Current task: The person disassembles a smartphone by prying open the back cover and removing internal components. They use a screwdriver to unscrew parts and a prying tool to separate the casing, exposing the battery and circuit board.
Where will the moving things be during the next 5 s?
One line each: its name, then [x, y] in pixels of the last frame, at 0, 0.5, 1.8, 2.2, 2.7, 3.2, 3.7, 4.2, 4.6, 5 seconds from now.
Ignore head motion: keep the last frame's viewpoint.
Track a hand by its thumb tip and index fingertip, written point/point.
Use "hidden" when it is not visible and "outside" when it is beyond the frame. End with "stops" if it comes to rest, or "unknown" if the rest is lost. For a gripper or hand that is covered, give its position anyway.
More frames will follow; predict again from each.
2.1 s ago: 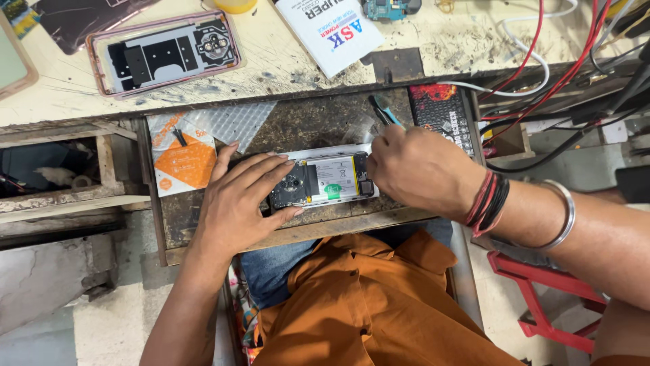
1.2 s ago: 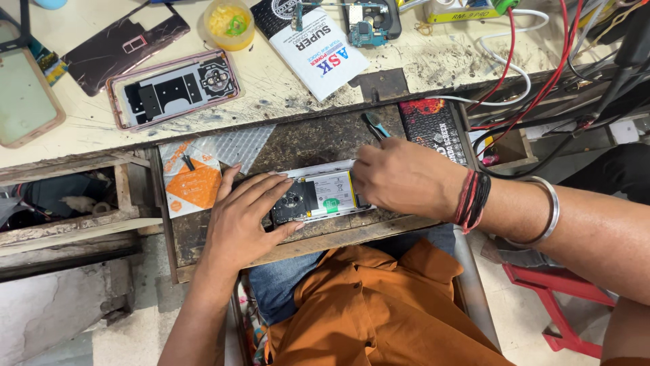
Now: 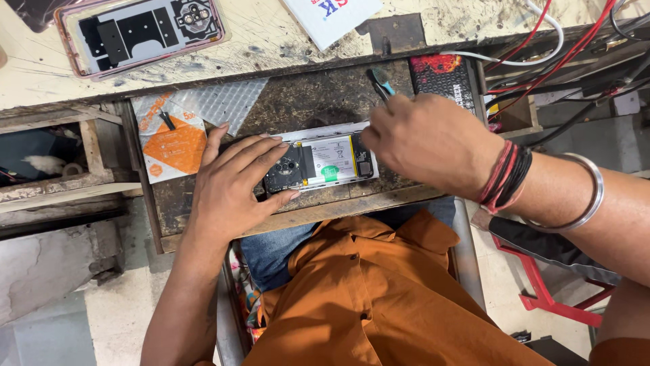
left hand: [294, 195]/[282, 148] [293, 197]/[282, 150] [296, 198]/[286, 151] [297, 198]/[284, 149] [294, 187]/[281, 139] [293, 183]/[281, 135] [293, 184]/[280, 136] [288, 185]/[278, 137] [288, 183]/[276, 135] [288, 184]/[274, 133]
right hand: [396, 148]/[391, 137] [402, 147]/[394, 138] [407, 165]/[403, 154] [402, 178]/[400, 169] [389, 155]/[395, 151] [384, 153]/[385, 147] [387, 151]/[391, 143] [382, 154]/[387, 148] [373, 155]/[379, 147] [376, 150]/[381, 142]

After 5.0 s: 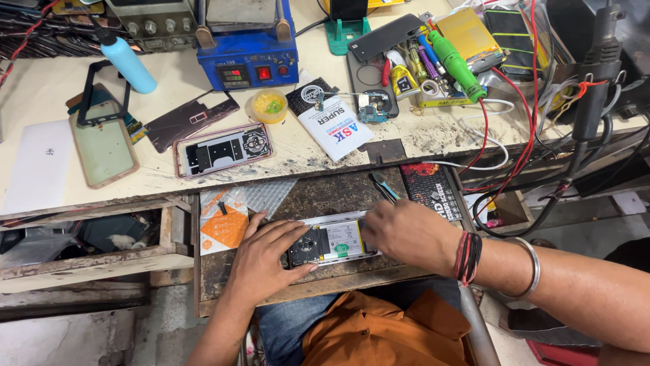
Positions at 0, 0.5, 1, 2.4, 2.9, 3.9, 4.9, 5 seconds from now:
left hand: [313, 270]/[303, 227] [313, 272]/[305, 228] [313, 276]/[305, 233] [317, 288]/[309, 244] stops
right hand: [386, 241]/[389, 234] [388, 240]/[387, 232] [400, 245]/[394, 237] [400, 253]/[389, 245] [389, 256]/[393, 250] [389, 252]/[398, 248] [392, 257]/[398, 252] [388, 260]/[391, 254]

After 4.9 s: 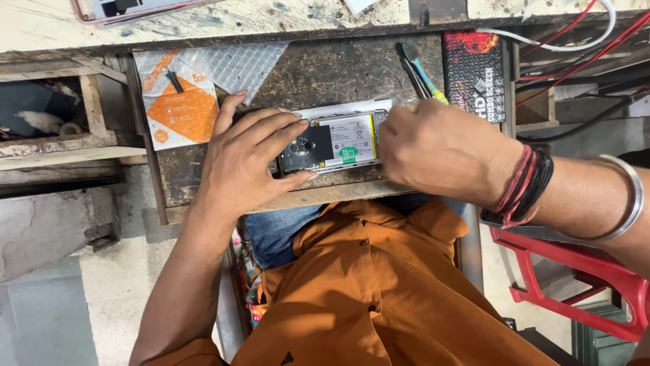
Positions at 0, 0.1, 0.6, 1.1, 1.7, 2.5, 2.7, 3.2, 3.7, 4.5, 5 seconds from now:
small blue precision screwdriver: hidden hidden hidden hidden [390, 131] [344, 144] [330, 145] [383, 123] [372, 128] [436, 131] [422, 126]
left hand: [311, 177]/[302, 125] [311, 176]/[302, 125] [311, 177]/[302, 126] [309, 177]/[302, 126] [309, 177]/[302, 126] [306, 159]/[300, 140] [305, 151]/[299, 145] [117, 65]/[125, 62] outside [295, 173]/[279, 104] [296, 182]/[285, 117]
right hand: [405, 149]/[413, 144] [401, 154]/[406, 146] [407, 148]/[415, 136] [409, 146]/[409, 134] [413, 142]/[409, 134] [353, 147]/[350, 137] [343, 147]/[340, 138] [386, 125]/[389, 116] [379, 131]/[379, 119] [412, 142]/[408, 124] [416, 134]/[435, 100]

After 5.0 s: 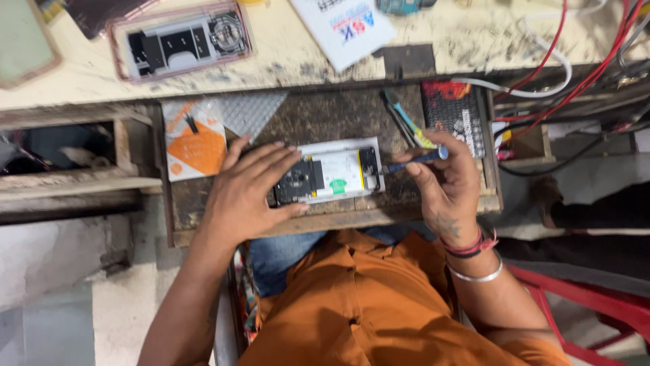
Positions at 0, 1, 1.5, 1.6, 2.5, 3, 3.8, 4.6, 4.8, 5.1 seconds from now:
small blue precision screwdriver: [416, 160] [414, 187] [413, 187] [411, 189] hidden hidden hidden hidden hidden hidden
left hand: [304, 209]/[296, 152] [306, 216]/[298, 161] [308, 217]/[300, 160] [308, 217]/[300, 160] [312, 212]/[303, 156] [316, 208]/[307, 156] stops
right hand: [411, 166]/[427, 137] [404, 191]/[432, 167] [402, 190]/[432, 168] [398, 189]/[422, 173] [412, 205]/[420, 203] [417, 198]/[422, 195] [425, 189]/[437, 184] [418, 196]/[419, 189] [424, 186]/[430, 181] [424, 195]/[426, 192]

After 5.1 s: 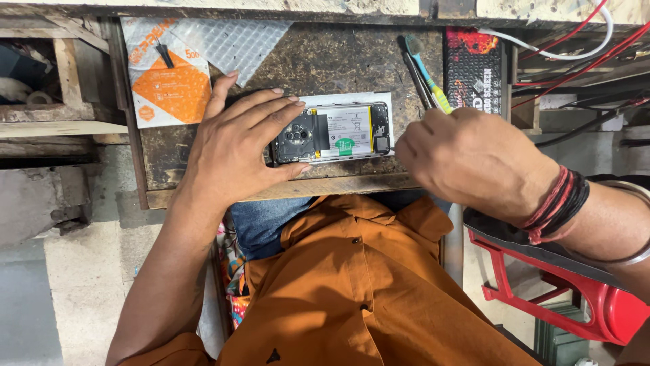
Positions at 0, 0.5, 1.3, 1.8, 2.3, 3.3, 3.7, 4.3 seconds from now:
small blue precision screwdriver: hidden hidden [328, 131] [383, 110] [384, 115] [394, 161] hidden hidden
left hand: [305, 167]/[298, 106] [306, 168]/[299, 106] [290, 137]/[290, 132] outside outside [285, 178]/[275, 111] stops
right hand: [424, 158]/[427, 154] [433, 149]/[426, 143] [335, 133]/[335, 123] [389, 111]/[392, 107] [387, 116]/[392, 106] [426, 179]/[400, 156] [406, 173]/[419, 167] [397, 178]/[402, 167]

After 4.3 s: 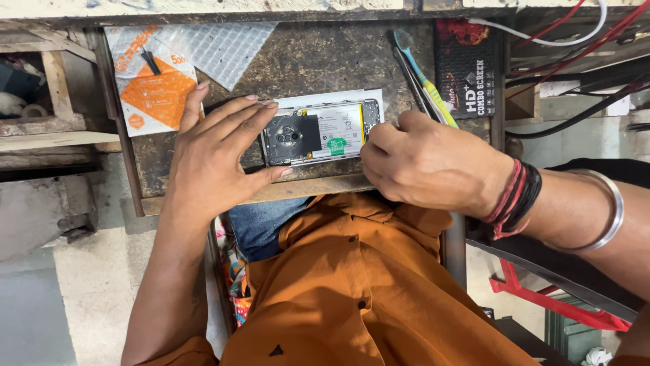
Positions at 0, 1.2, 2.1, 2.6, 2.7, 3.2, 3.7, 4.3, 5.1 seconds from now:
small blue precision screwdriver: hidden hidden hidden [375, 150] [376, 154] [397, 134] [390, 138] [394, 139] [384, 141]
left hand: [284, 174]/[271, 108] [280, 168]/[266, 108] [284, 169]/[272, 123] [334, 159]/[337, 149] [328, 157]/[329, 152] outside unknown
right hand: [394, 173]/[398, 162] [383, 166]/[387, 156] [416, 163]/[390, 150] [384, 157]/[383, 143] [381, 160]/[382, 146] [401, 137]/[403, 131] [393, 140]/[399, 136] [395, 142]/[402, 132] [385, 145]/[392, 135]

